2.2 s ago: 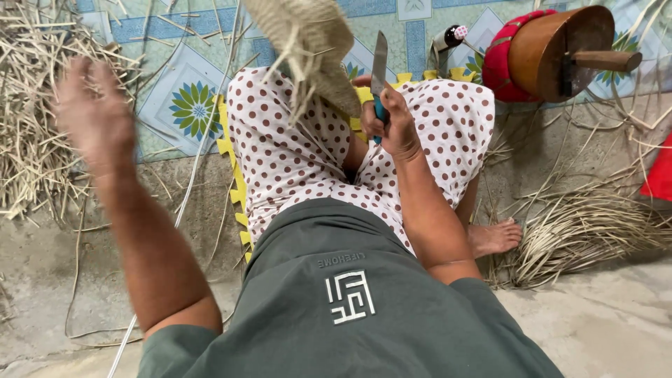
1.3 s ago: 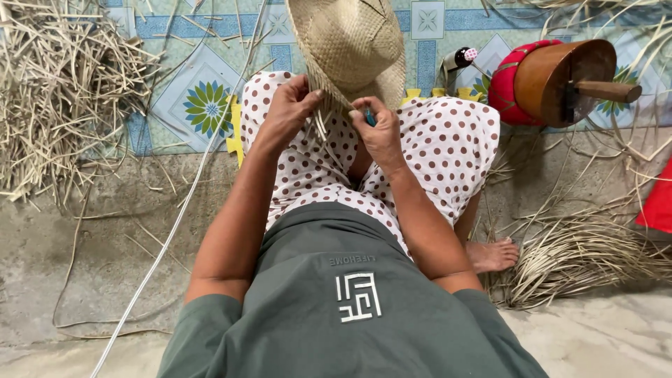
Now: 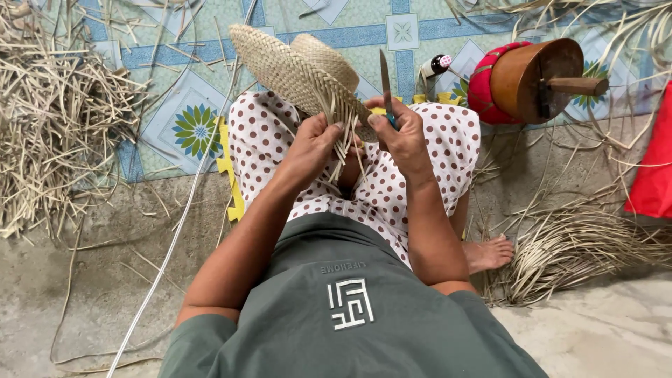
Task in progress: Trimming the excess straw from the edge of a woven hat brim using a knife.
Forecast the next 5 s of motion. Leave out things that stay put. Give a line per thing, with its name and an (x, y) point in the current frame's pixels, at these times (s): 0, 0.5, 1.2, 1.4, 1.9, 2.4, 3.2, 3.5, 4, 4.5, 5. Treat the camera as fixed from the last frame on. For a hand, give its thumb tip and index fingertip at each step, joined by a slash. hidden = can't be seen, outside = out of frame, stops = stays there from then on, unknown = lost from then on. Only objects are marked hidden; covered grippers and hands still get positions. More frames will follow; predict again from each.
woven straw hat: (304, 76) (320, 62) (318, 65) (317, 66) (322, 66) (321, 67) (328, 70) (327, 71) (322, 71) (318, 68) (328, 72)
knife with teal handle: (387, 92) (376, 121) (377, 121) (376, 124) (375, 120) (382, 119) (384, 113) (382, 112) (376, 114) (373, 116) (382, 117)
left hand: (348, 121)/(351, 137) (360, 120)/(364, 128) (356, 117)/(363, 126) (356, 115)/(364, 126) (359, 112)/(366, 124) (359, 111)/(366, 125) (366, 121)/(378, 120) (367, 119)/(378, 121) (368, 118)/(371, 131) (358, 115)/(365, 131) (366, 121)/(369, 138)
right hand: (370, 122)/(365, 106) (382, 121)/(357, 106) (384, 120)/(359, 108) (380, 121)/(359, 108) (377, 120)/(363, 112) (389, 120)/(370, 102) (392, 118)/(374, 99) (391, 117)/(376, 98) (383, 119)/(371, 101) (379, 123)/(366, 107) (389, 119)/(372, 101)

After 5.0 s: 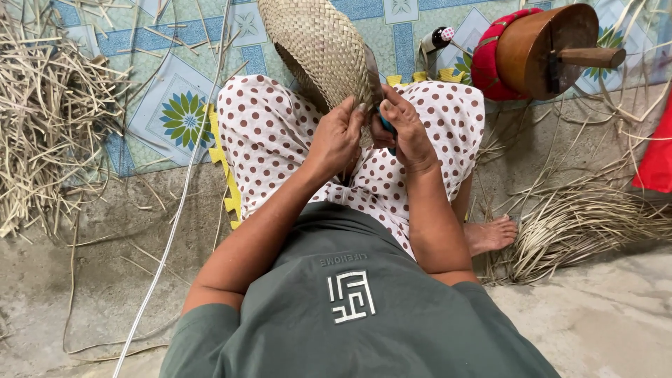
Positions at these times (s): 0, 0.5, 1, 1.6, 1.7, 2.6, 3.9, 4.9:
knife with teal handle: (379, 100) (372, 99) (369, 102) (373, 102) (373, 101) (363, 104) (370, 103) (365, 98)
left hand: (362, 106)/(366, 125) (362, 106)/(365, 124) (350, 104)/(359, 121) (356, 111)/(362, 126) (356, 110)/(362, 126) (351, 117)/(353, 134) (225, 107)/(231, 105) (359, 121)/(363, 126)
right hand: (387, 102)/(368, 83) (380, 104)/(365, 85) (378, 107)/(361, 90) (382, 106)/(365, 89) (382, 105)/(367, 88) (371, 113)/(359, 94) (377, 108)/(363, 91) (370, 112)/(354, 95)

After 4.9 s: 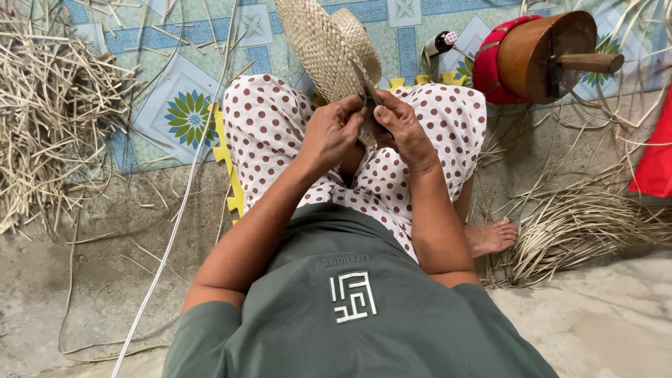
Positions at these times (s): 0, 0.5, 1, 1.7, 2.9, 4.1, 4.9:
woven straw hat: (330, 55) (359, 43) outside outside outside outside outside
knife with teal handle: (371, 94) (414, 82) (371, 73) (496, 144) hidden (477, 100) (477, 100)
small dark bottle with polka-dot cap: (440, 44) (440, 44) (440, 44) (440, 44) (440, 44) outside outside
left hand: (366, 116)/(369, 121) (163, 107)/(174, 117) (57, 76)/outside (350, 71)/(346, 44) (364, 0)/outside (378, 19)/outside (380, 17)/outside
right hand: (375, 108)/(360, 91) (405, 86)/(392, 67) (376, 92)/(374, 65) (483, 142)/(498, 129) (451, 28)/(471, 1) outside outside

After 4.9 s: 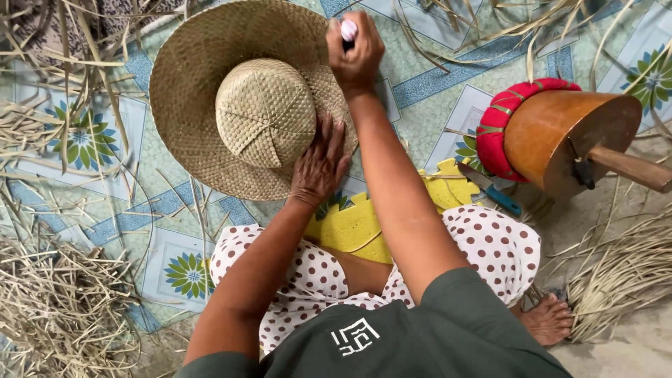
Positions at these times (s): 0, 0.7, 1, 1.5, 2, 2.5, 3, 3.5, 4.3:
woven straw hat: (255, 102) (249, 143) (253, 136) (252, 133) (251, 134) (244, 115) (246, 113) (243, 109) (245, 137)
small dark bottle with polka-dot cap: (348, 37) (348, 145) (361, 94) (358, 118) (317, 36) (345, 135) (346, 29) (343, 87) (345, 148)
left hand: (347, 156)/(339, 125) (346, 163)/(336, 134) (352, 163)/(335, 130) (352, 161)/(336, 128) (352, 159)/(338, 127) (336, 157)/(326, 130) (342, 154)/(339, 126) (338, 155)/(338, 125) (341, 171)/(329, 140)
right hand: (337, 26)/(340, 33) (342, 133)/(347, 135) (349, 85)/(351, 89) (347, 99)/(349, 103) (301, 24)/(307, 16) (336, 125)/(341, 127) (338, 22)/(342, 26) (332, 74)/(336, 78) (339, 137)/(343, 138)

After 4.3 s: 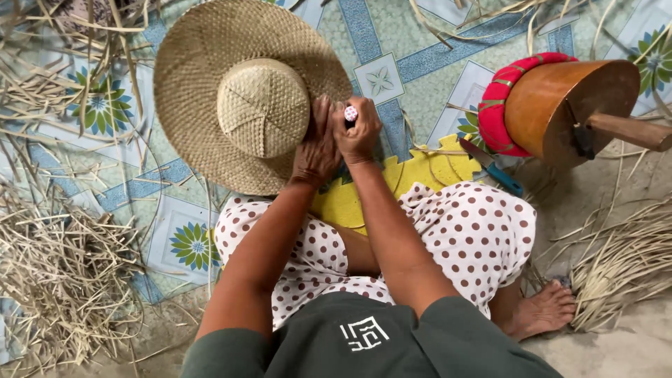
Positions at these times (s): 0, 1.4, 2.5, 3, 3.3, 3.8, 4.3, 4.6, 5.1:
woven straw hat: (254, 100) (259, 97) (257, 70) (249, 106) (250, 102) (252, 102) (248, 81) stops
small dark bottle with polka-dot cap: (350, 118) (319, 8) (344, 7) (344, 122) (337, 50) (314, 25) (383, 85) (351, 54) (332, 9)
left hand: (345, 138)/(334, 106) (350, 142)/(344, 110) (340, 129)/(332, 97) (337, 136)/(326, 104) (346, 133)/(326, 100) (346, 144)/(333, 108) (339, 126)/(326, 93) stops
right hand: (343, 99)/(348, 100) outside/(316, 6) outside/(344, 11) (336, 109)/(341, 108) (328, 38)/(331, 43) (306, 15)/(314, 16) (374, 70)/(371, 72) (342, 42)/(341, 48) (319, 11)/(320, 22)

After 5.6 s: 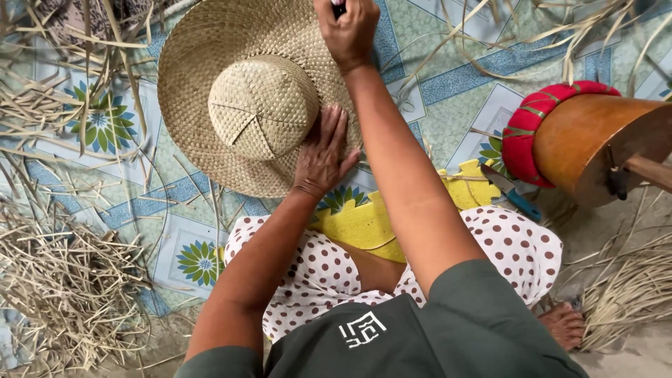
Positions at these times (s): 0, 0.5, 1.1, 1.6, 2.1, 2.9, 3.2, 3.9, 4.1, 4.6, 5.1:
woven straw hat: (260, 99) (247, 122) (215, 123) (163, 107) (141, 104) (269, 130) (266, 127) (273, 125) stops
small dark bottle with polka-dot cap: (338, 7) (327, 30) (366, 147) (415, 22) outside (378, 148) (378, 103) (359, 56) (382, 139) (372, 74) (346, 50)
left hand: (359, 150)/(345, 114) (330, 166)/(327, 157) (321, 148)/(303, 117) (268, 130)/(255, 107) (286, 130)/(243, 104) (363, 166)/(353, 137) (366, 166)/(351, 133) (367, 169)/(359, 141) (359, 158)/(354, 133) (370, 158)/(356, 128) (370, 162)/(358, 130)
right hand: outside/(328, 9) (318, 28)/(330, 36) (354, 123)/(350, 109) outside/(393, 11) outside (364, 134)/(370, 138) (367, 89)/(369, 95) (349, 47)/(357, 56) (374, 126)/(378, 132) (358, 63)/(364, 68) (336, 36)/(337, 43)

